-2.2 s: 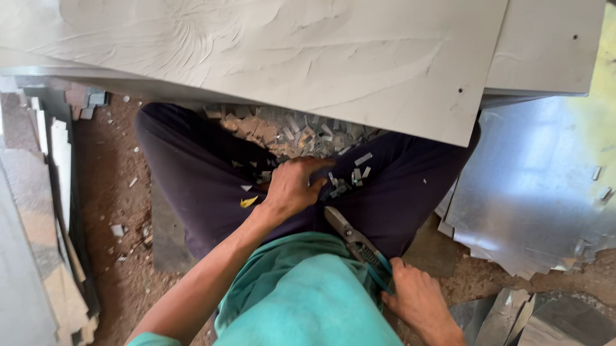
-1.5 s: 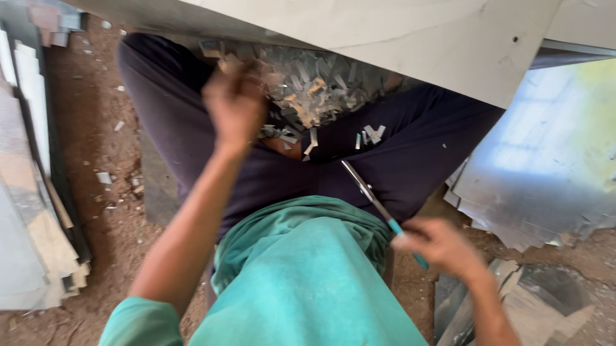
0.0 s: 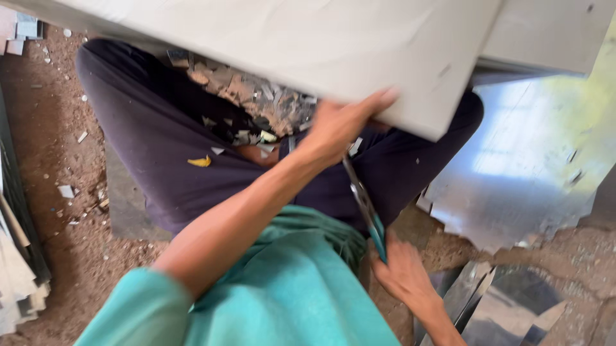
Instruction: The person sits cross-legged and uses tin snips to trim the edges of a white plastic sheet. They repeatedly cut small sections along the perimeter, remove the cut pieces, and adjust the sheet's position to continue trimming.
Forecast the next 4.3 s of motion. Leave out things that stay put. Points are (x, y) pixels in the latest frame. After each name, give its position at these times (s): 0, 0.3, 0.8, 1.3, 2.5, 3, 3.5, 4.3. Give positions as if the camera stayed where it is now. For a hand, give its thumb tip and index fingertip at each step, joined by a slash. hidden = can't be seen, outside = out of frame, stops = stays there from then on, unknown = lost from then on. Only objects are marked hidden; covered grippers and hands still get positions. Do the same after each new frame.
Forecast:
large white sheet: (308, 48) (289, 82) (279, 88) (292, 42) outside outside (378, 9) outside
tin snips with teal handles: (365, 204) (383, 212) (402, 214) (425, 216) stops
small dark metal marking gauge: hidden hidden hidden hidden outside (592, 137) (488, 134) (521, 156)
left hand: (395, 88)/(393, 87) (314, 162)/(307, 137) (278, 165)/(285, 141) (307, 188)/(297, 160) (435, 167)/(424, 180) (395, 93)/(399, 106) (408, 79)/(476, 65) (420, 87)/(473, 57)
right hand: (380, 248)/(391, 242) (376, 259)/(385, 264) (339, 198)/(339, 181) (376, 204)/(376, 189) outside (612, 130)/outside (508, 129)/(516, 124) (537, 125)/(534, 128)

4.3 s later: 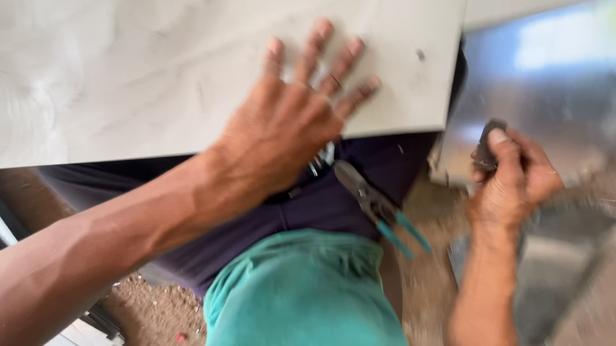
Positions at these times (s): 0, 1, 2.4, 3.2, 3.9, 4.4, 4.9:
large white sheet: (212, 67) (227, 100) (195, 208) (234, 119) (238, 125) (231, 131) (219, 100)
tin snips with teal handles: (376, 205) (376, 205) (382, 207) (367, 209) (364, 202) (370, 215) (423, 179)
small dark metal marking gauge: (490, 144) (425, 148) (434, 148) stops
left hand: (323, 130)/(372, 79) (337, 165)/(399, 124) (288, 276)/(289, 238) (341, 163)/(343, 153) (338, 178)/(340, 173) (343, 191)/(343, 203) (347, 168)/(349, 135)
right hand: (487, 125)/(488, 124) (416, 165)/(437, 141) (445, 247)/(431, 222) (360, 273)/(339, 235) (350, 257)/(341, 239) (361, 236)/(357, 221) (398, 232)/(399, 222)

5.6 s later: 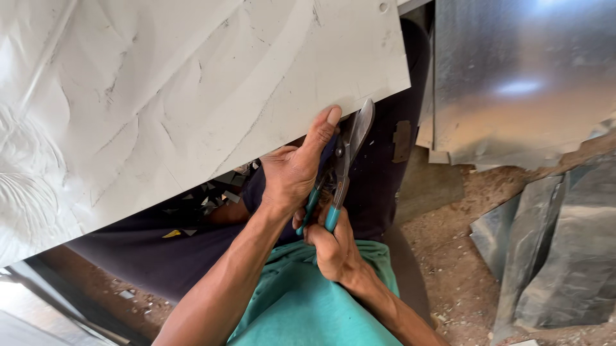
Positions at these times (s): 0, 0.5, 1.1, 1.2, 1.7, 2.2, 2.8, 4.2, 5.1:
large white sheet: (183, 96) (174, 112) (154, 188) (155, 196) (153, 199) (164, 173) (133, 134) (107, 153) (113, 155)
tin snips with teal handles: (340, 171) (332, 170) (327, 229) (326, 229) (336, 219) (344, 222) (322, 198) (327, 184) (250, 217)
narrow white offcut strip: hidden hidden hidden hidden hidden (269, 203) (263, 215) stops
left hand: (330, 124)/(327, 115) (324, 123)/(322, 111) (216, 283)/(205, 250) (211, 285)/(199, 253) (225, 286)/(212, 252) (197, 278)/(187, 258) (253, 169)/(257, 158) (149, 200)/(171, 182) (202, 181)/(211, 171)
right hand: (324, 230)/(314, 225) (312, 239)/(303, 233) (362, 283)/(347, 248) (360, 287)/(346, 247) (375, 251)/(385, 236) (369, 261)/(380, 252) (321, 270)/(313, 255) (358, 259)/(347, 233) (222, 284)/(225, 279)

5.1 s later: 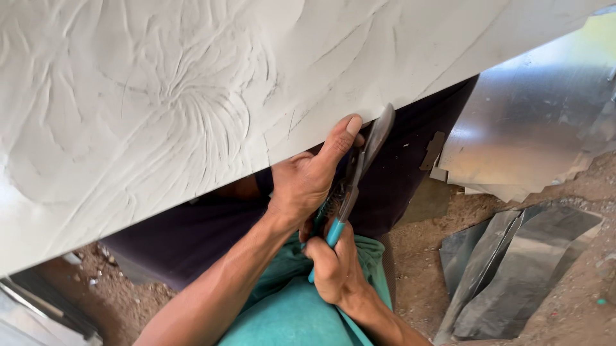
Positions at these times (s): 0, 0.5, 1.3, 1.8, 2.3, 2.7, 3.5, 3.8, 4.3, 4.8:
large white sheet: (231, 86) (210, 126) (96, 199) (59, 247) (59, 228) (97, 203) (132, 163) (126, 166) stops
tin snips with teal handles: (350, 185) (412, 189) (405, 202) (315, 198) (328, 194) (316, 192) (374, 244) stops
left hand: (347, 134)/(346, 129) (386, 132)/(376, 125) (133, 228)/(147, 225) (175, 240)/(187, 224) (206, 204)/(217, 201) (269, 175)/(272, 165) (306, 170)/(286, 151) (285, 194)/(298, 170) (212, 202)/(207, 198) (215, 205)/(210, 199)
right hand: (319, 242)/(318, 238) (407, 235)/(408, 223) (387, 247)/(378, 234) (335, 268)/(319, 245) (330, 261)/(316, 240) (300, 272)/(300, 267) (375, 221)/(381, 203) (325, 179)/(327, 160) (253, 200)/(236, 188) (257, 174)/(246, 159)

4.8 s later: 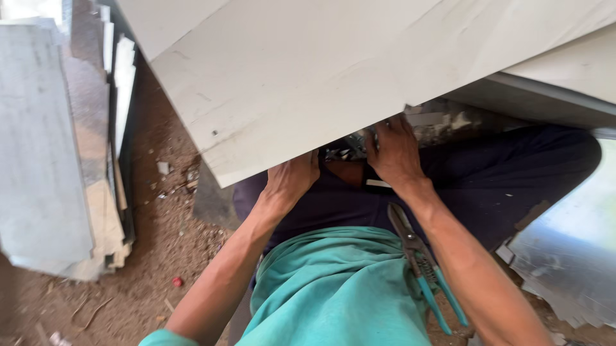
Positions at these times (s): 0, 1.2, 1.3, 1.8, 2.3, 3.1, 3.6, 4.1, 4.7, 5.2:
large white sheet: (308, 62) (308, 62) (308, 62) (308, 62) (447, 86) (466, 74) (468, 57) (476, 55) (483, 47) (521, 69)
tin snips with teal handles: (420, 261) (420, 261) (420, 261) (420, 261) (420, 261) (420, 261) (420, 261) (420, 261) (420, 261) (482, 301)
small dark metal marking gauge: (532, 213) (532, 213) (532, 213) (532, 213) (569, 217) (576, 204) (581, 196) (513, 196) (462, 195) (462, 195)
narrow white offcut strip: (378, 183) (381, 188) (390, 165) hidden hidden hidden hidden hidden hidden hidden
left hand: (312, 152)/(309, 146) (318, 146)/(318, 133) (306, 152)/(310, 145) (150, 149)/(192, 143) (389, 178)/(378, 185) (488, 154)/(472, 178) (466, 164)/(450, 187) (481, 170)/(465, 189) (439, 133)/(439, 136) (542, 191)/(530, 184)
right hand: (357, 146)/(353, 129) (373, 187)/(370, 171) (407, 164)/(400, 146) (428, 190)/(430, 165) (565, 202)/(572, 206) (527, 214)/(529, 208) (606, 206)/(590, 196) (566, 199)/(561, 188) (475, 267)/(503, 245) (460, 301)/(460, 291)

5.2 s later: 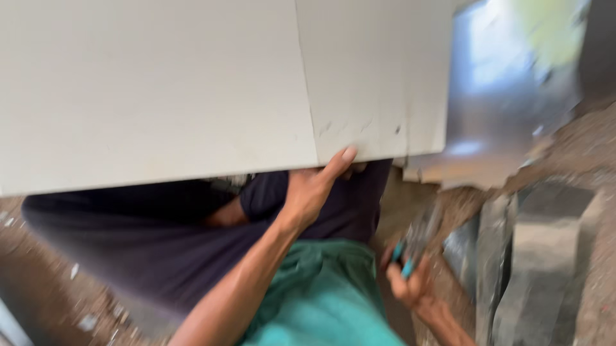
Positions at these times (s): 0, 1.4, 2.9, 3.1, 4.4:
large white sheet: (231, 86) (62, 247) outside outside outside
tin snips with teal handles: (416, 240) (379, 238) (254, 255) (248, 250) (216, 237)
wide white offcut strip: hidden hidden (150, 305) (131, 309) hidden
left hand: (351, 145)/(347, 140) (109, 245)/(118, 237) (152, 320)/(172, 314) (135, 325)/(157, 318) outside/(36, 343)
right hand: (394, 259)/(390, 250) (364, 271)/(359, 262) (276, 303)/(283, 296) (272, 305)/(274, 293) (259, 294)/(238, 277)

